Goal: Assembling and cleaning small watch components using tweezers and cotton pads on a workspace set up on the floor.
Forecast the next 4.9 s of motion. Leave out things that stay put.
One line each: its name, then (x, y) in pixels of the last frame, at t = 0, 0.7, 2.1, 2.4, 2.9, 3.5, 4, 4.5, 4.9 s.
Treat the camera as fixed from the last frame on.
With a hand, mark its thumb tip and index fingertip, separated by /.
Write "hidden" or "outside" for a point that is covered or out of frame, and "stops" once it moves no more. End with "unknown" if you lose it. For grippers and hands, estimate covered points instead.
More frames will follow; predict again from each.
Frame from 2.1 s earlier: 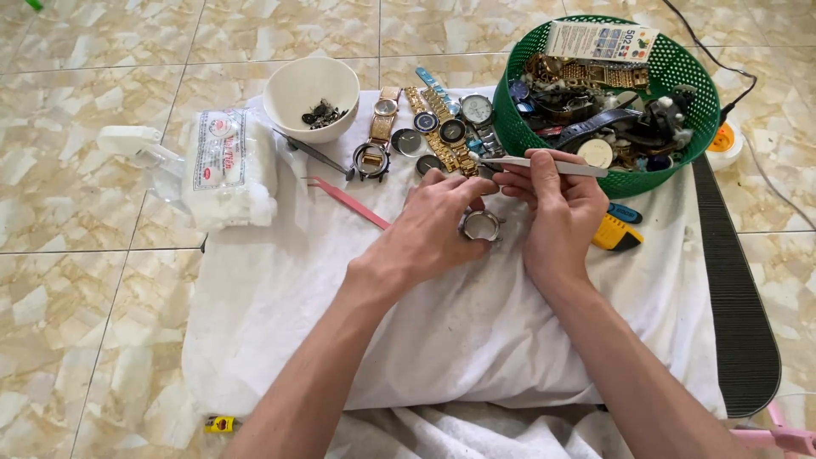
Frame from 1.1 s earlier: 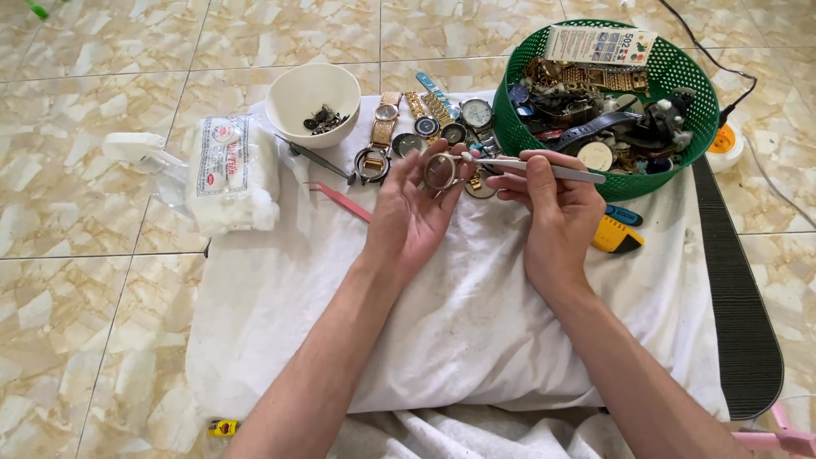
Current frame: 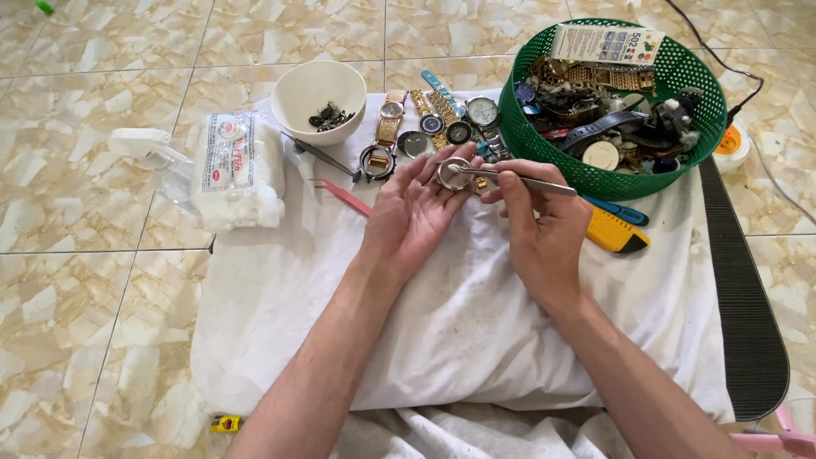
left hand: (420, 159)/(448, 143) (439, 178)/(452, 145) (424, 160)/(457, 146) (425, 163)/(457, 151) (423, 162)/(454, 148) (420, 165)/(449, 157) stops
right hand: (503, 172)/(495, 169) (492, 183)/(483, 174) (508, 172)/(497, 169) (508, 167)/(497, 164) (512, 171)/(502, 169) (518, 166)/(508, 170) (530, 165)/(516, 166) (511, 165)/(502, 168) (517, 168)/(508, 171)

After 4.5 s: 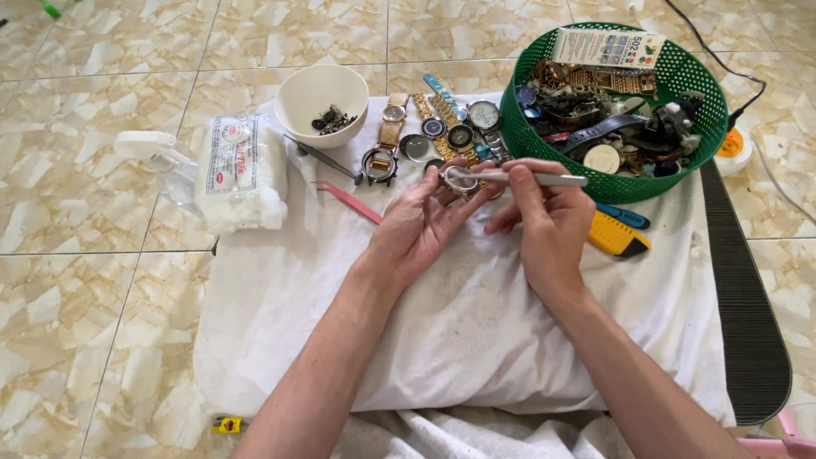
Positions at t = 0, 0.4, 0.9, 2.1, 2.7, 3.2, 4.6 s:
silver metal tweezers: (522, 177) (527, 183) (530, 178) (516, 194) (523, 198) (512, 199) (490, 200)
left hand: (429, 164)/(458, 159) (427, 165)/(456, 159) (427, 164)/(460, 155) (444, 183)/(455, 162) (445, 184)/(454, 160) (444, 184)/(452, 160) (425, 171)/(457, 160)
right hand: (514, 166)/(505, 169) (520, 169)/(510, 173) (525, 167)/(515, 168) (499, 184)/(492, 180) (515, 185)/(500, 179) (499, 189)/(484, 182) (478, 196)/(465, 188)

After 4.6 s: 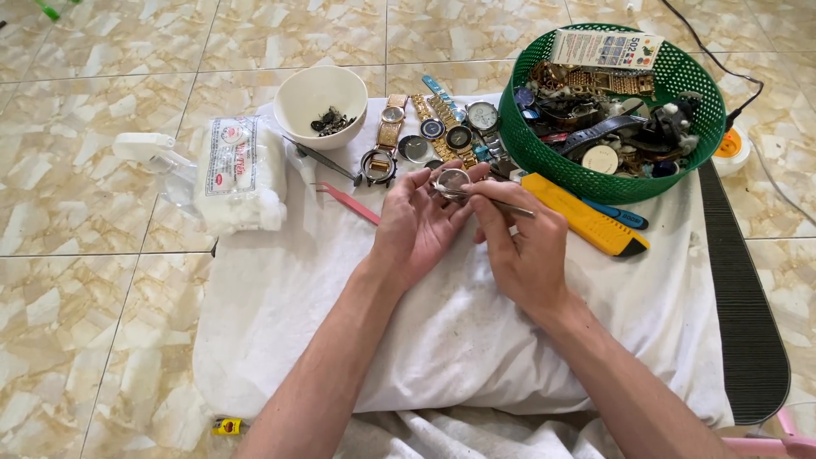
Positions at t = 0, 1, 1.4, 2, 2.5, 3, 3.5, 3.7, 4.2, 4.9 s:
round silver watch case: (451, 182) (436, 181) (437, 171) (448, 172) (449, 170) (451, 170) stops
silver metal tweezers: (488, 200) (535, 185) (522, 190) (514, 194) (506, 199) stops
left hand: (423, 171)/(456, 161) (401, 152)/(428, 153) (405, 138)/(428, 153) (404, 138)/(439, 154) (420, 140)/(439, 161) (446, 161)/(438, 161) (446, 163)/(438, 157) (449, 165)/(439, 161) (450, 165)/(438, 162) (453, 167)/(444, 156)
right hand: (476, 197)/(463, 189) (527, 176)/(514, 174) (515, 182)/(506, 176) (502, 187)/(487, 172) (496, 193)/(480, 179) (501, 192)/(488, 173) (506, 194)/(494, 176) (504, 195)/(492, 176) stops

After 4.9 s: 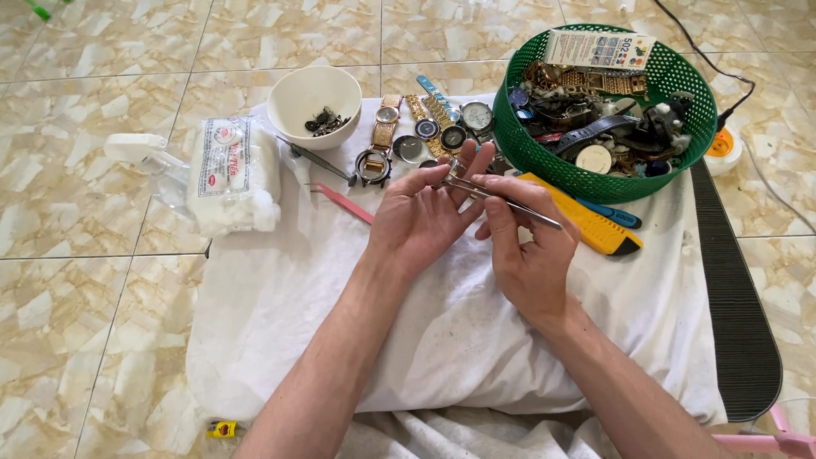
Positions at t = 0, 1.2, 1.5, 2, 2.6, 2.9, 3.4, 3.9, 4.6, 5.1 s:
round silver watch case: (450, 173) (440, 172) (440, 172) (440, 171) (440, 173) (441, 173) (443, 175) (439, 176) stops
left hand: (447, 168)/(438, 156) (417, 144)/(435, 156) (417, 145)/(439, 153) (432, 159)/(434, 158) (435, 165)/(433, 160) (438, 171)/(434, 158) (439, 171)/(433, 157) (428, 159)/(445, 154) (417, 156)/(449, 147) (411, 148)/(431, 173)

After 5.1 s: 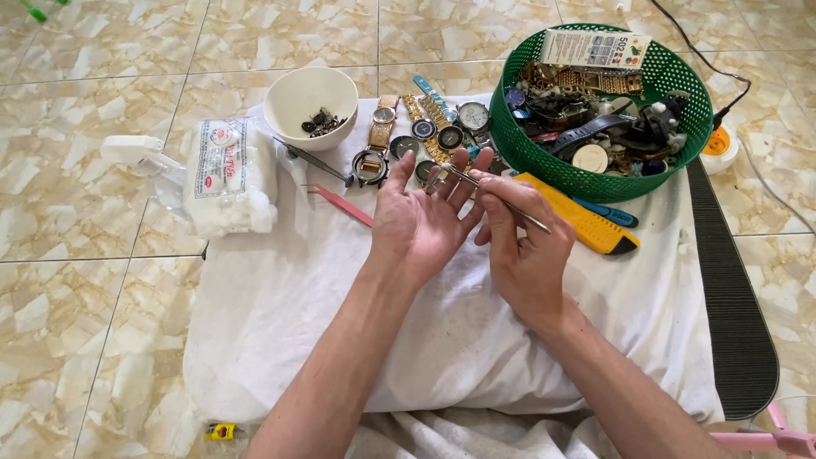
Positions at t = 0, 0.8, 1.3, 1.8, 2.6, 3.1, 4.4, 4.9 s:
silver metal tweezers: (498, 199) (497, 202) (505, 196) (510, 191) (513, 186) (513, 179) stops
right hand: (488, 195)/(477, 178) (489, 199)/(475, 180) (499, 193)/(485, 176) (507, 184)/(493, 177) (515, 174)/(497, 176) (522, 166)/(504, 171) (502, 181)/(501, 176) (503, 178)/(503, 176)

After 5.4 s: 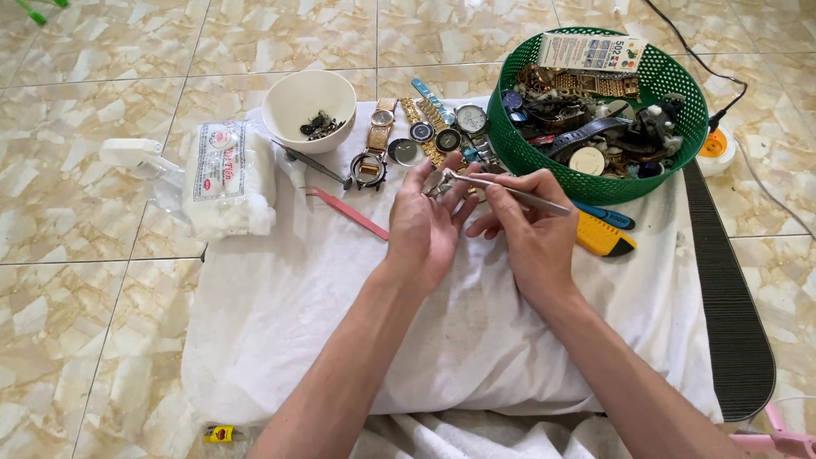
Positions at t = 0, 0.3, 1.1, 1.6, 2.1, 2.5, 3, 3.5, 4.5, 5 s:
round silver watch case: (440, 186) (439, 186) (435, 181) (435, 183) (427, 188) (424, 191) (422, 193) stops
silver metal tweezers: (510, 193) (503, 196) (502, 199) (505, 200) (510, 200) (496, 205) (489, 213) (478, 221) stops
left hand: (423, 160)/(452, 153) (416, 156)/(457, 154) (411, 150)/(423, 164) (408, 154)/(417, 171) (405, 152)/(419, 168) (414, 150)/(423, 166) (408, 150)/(418, 170) (396, 154)/(418, 170) (388, 157)/(420, 171) (389, 156)/(423, 170)
right hand: (492, 186)/(502, 186) (483, 189)/(493, 189) (480, 192)/(487, 192) (486, 188)/(494, 187) (487, 191)/(495, 191) (474, 201)/(477, 194) (468, 207)/(469, 200) (456, 211)/(457, 206) (464, 208)/(465, 203) (464, 210)/(465, 203)

